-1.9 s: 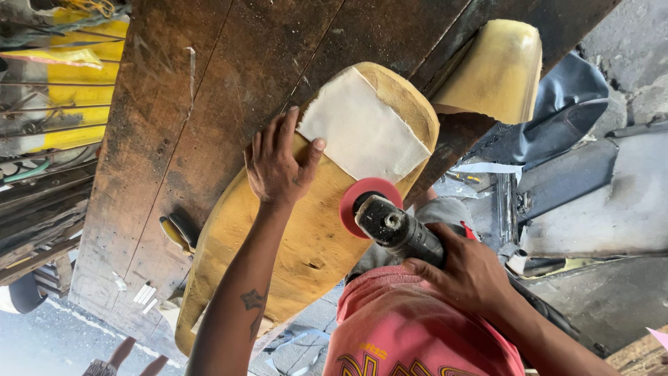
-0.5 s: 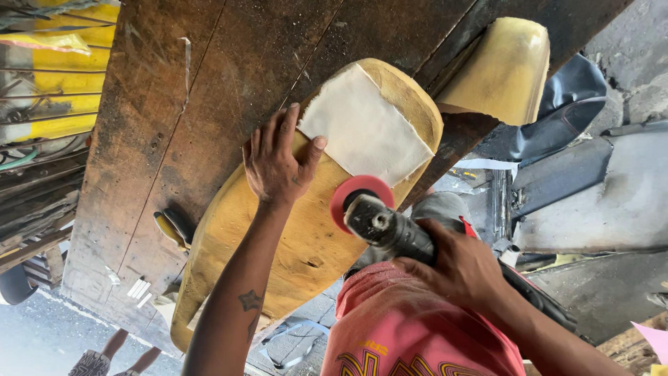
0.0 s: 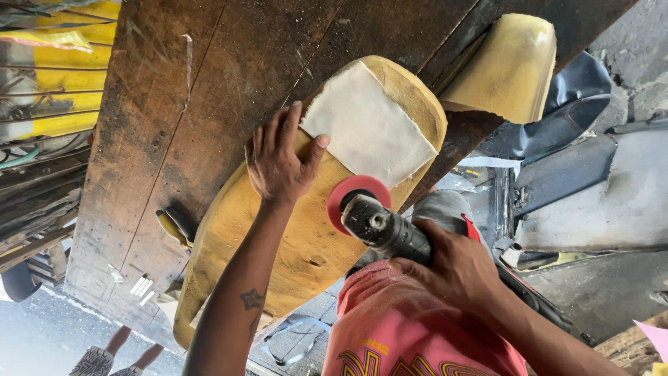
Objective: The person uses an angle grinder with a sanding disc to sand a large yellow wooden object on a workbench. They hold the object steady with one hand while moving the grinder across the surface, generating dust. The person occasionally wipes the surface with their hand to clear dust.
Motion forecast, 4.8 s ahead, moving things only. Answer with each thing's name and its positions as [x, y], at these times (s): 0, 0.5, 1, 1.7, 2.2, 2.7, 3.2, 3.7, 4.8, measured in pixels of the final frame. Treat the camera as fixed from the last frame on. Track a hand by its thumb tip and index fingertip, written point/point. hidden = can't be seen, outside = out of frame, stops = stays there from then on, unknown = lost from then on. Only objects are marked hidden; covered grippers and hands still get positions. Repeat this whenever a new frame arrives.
angle grinder with red sanding disc: [388, 231] [424, 206] [386, 233] [437, 194] [381, 230] [437, 192] [378, 231] [415, 201] [406, 195]
left hand: [326, 139]/[296, 103] [326, 140]/[295, 104] [326, 139]/[295, 105] [306, 135]/[295, 106] [300, 134]/[294, 107] [301, 136]/[295, 109] [275, 159]/[259, 138] stops
right hand: [396, 265]/[412, 226] [422, 242]/[443, 213] [393, 267]/[411, 230] [435, 232]/[456, 205] [389, 264]/[407, 224] [436, 227]/[457, 200] [386, 264]/[401, 222] [414, 234]/[436, 201] [405, 231]/[429, 203]

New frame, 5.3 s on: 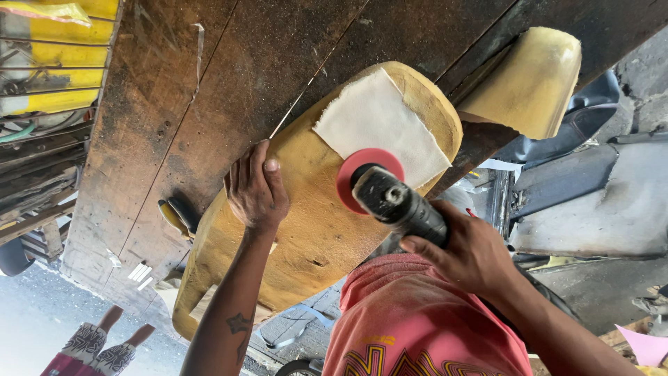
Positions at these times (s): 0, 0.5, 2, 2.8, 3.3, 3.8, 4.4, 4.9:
angle grinder with red sanding disc: [404, 207] [383, 216] [406, 195] [412, 187] [395, 193] [375, 201] [406, 166] [398, 175]
left hand: [271, 159]/[263, 139] [269, 160]/[263, 139] [268, 161]/[264, 141] [266, 162]/[263, 144] [260, 161]/[258, 139] [256, 162]/[259, 146] [258, 166]/[261, 150] [258, 169]/[263, 151]
right hand: [403, 242]/[422, 213] [388, 253]/[409, 222] [402, 231]/[426, 200] [411, 226]/[431, 190] [395, 229]/[418, 200] [377, 236]/[399, 199] [402, 205]/[426, 171] [397, 214]/[422, 184]

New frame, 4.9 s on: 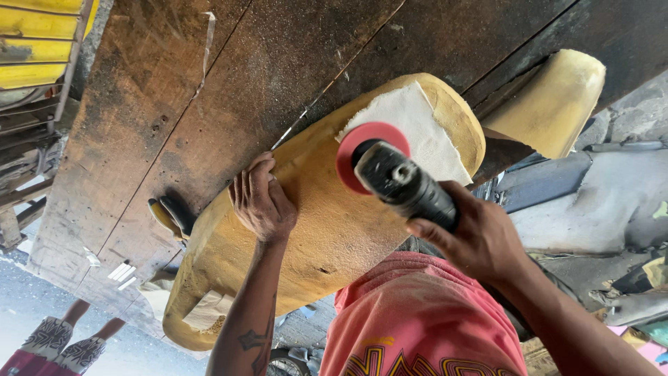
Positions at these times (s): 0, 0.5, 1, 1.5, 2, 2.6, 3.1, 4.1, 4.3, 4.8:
angle grinder with red sanding disc: [410, 188] [382, 202] [441, 153] [539, 249] [425, 273] [425, 247] [417, 246] [455, 223] [435, 233] [451, 226]
left hand: [264, 175]/[270, 157] [265, 175]/[270, 157] [266, 174]/[273, 161] [278, 167]/[272, 155] [304, 156]/[285, 123] [301, 151]/[291, 127] [303, 146]/[291, 122] [298, 147]/[287, 124] stops
right hand: [412, 229]/[431, 196] [385, 238]/[407, 204] [440, 198]/[461, 174] [523, 278]/[529, 267] [420, 311]/[437, 275] [427, 285]/[442, 251] [426, 286]/[438, 243] [463, 259]/[471, 223] [443, 270]/[455, 229] [460, 262]/[467, 221]

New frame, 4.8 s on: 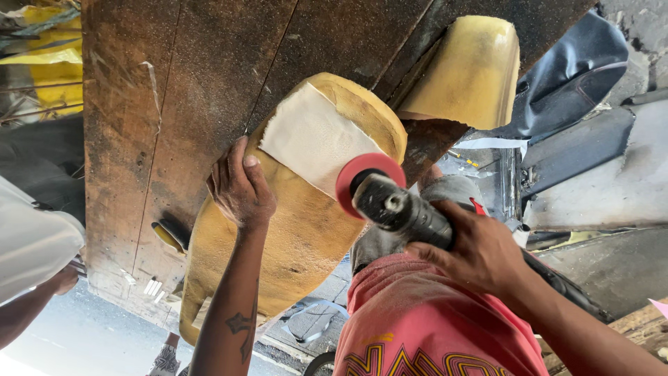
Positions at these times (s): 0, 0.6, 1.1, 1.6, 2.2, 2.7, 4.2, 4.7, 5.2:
angle grinder with red sanding disc: [405, 214] [401, 205] [392, 211] [371, 231] [370, 228] [384, 204] [361, 221] [498, 179] [586, 251]
left hand: [251, 157]/[243, 137] [251, 157]/[244, 138] [249, 157]/[243, 138] [249, 157]/[244, 138] [248, 158]/[243, 138] [244, 159]/[241, 139] [236, 162]/[241, 145] [270, 162]/[268, 146] [419, 173]/[415, 165]
right hand: [408, 250]/[427, 207] [406, 242]/[425, 202] [396, 245]/[414, 195] [382, 264]/[398, 215] [379, 263]/[396, 212] [387, 242]/[407, 192] [365, 257]/[386, 199] [489, 223]/[512, 194] [566, 278]/[571, 268]

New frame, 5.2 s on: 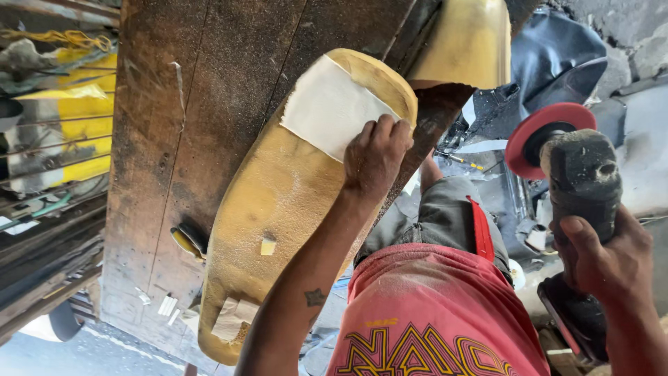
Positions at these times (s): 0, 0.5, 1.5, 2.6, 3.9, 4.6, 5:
angle grinder with red sanding disc: [582, 190] [581, 203] [567, 198] [566, 195] [542, 187] [372, 200] [378, 187]
left hand: [408, 137]/[402, 127] [401, 138]/[406, 128] [387, 140]/[385, 137] [417, 208]/[406, 195] [435, 244]/[412, 243] [265, 127]/[258, 102] [260, 125]/[256, 102]
right hand: [568, 219]/[573, 214] [566, 225]/[569, 218] [553, 221]/[558, 215] [554, 219]/[558, 208] [533, 216]/[536, 201] [378, 232]/[397, 207] [378, 218]/[392, 187]

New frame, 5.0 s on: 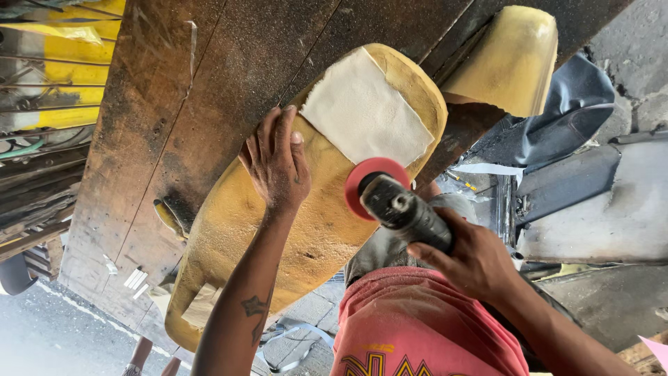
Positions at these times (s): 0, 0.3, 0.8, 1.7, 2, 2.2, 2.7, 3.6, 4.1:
angle grinder with red sanding disc: [409, 214] [397, 222] [432, 199] [424, 191] [384, 217] [393, 208] [380, 215] [412, 211] [419, 212]
left hand: [293, 132]/[289, 106] [295, 133]/[289, 108] [286, 131]/[283, 109] [275, 139]/[257, 128] [274, 136]/[255, 126] [270, 134]/[256, 125] [264, 134]/[255, 127] stops
right hand: [408, 250]/[422, 215] [402, 258]/[417, 220] [431, 233]/[450, 204] [427, 227]/[444, 192] [394, 249]/[407, 206] [400, 241]/[413, 205] [389, 249]/[402, 206] [416, 245]/[430, 206] [423, 246]/[435, 202]

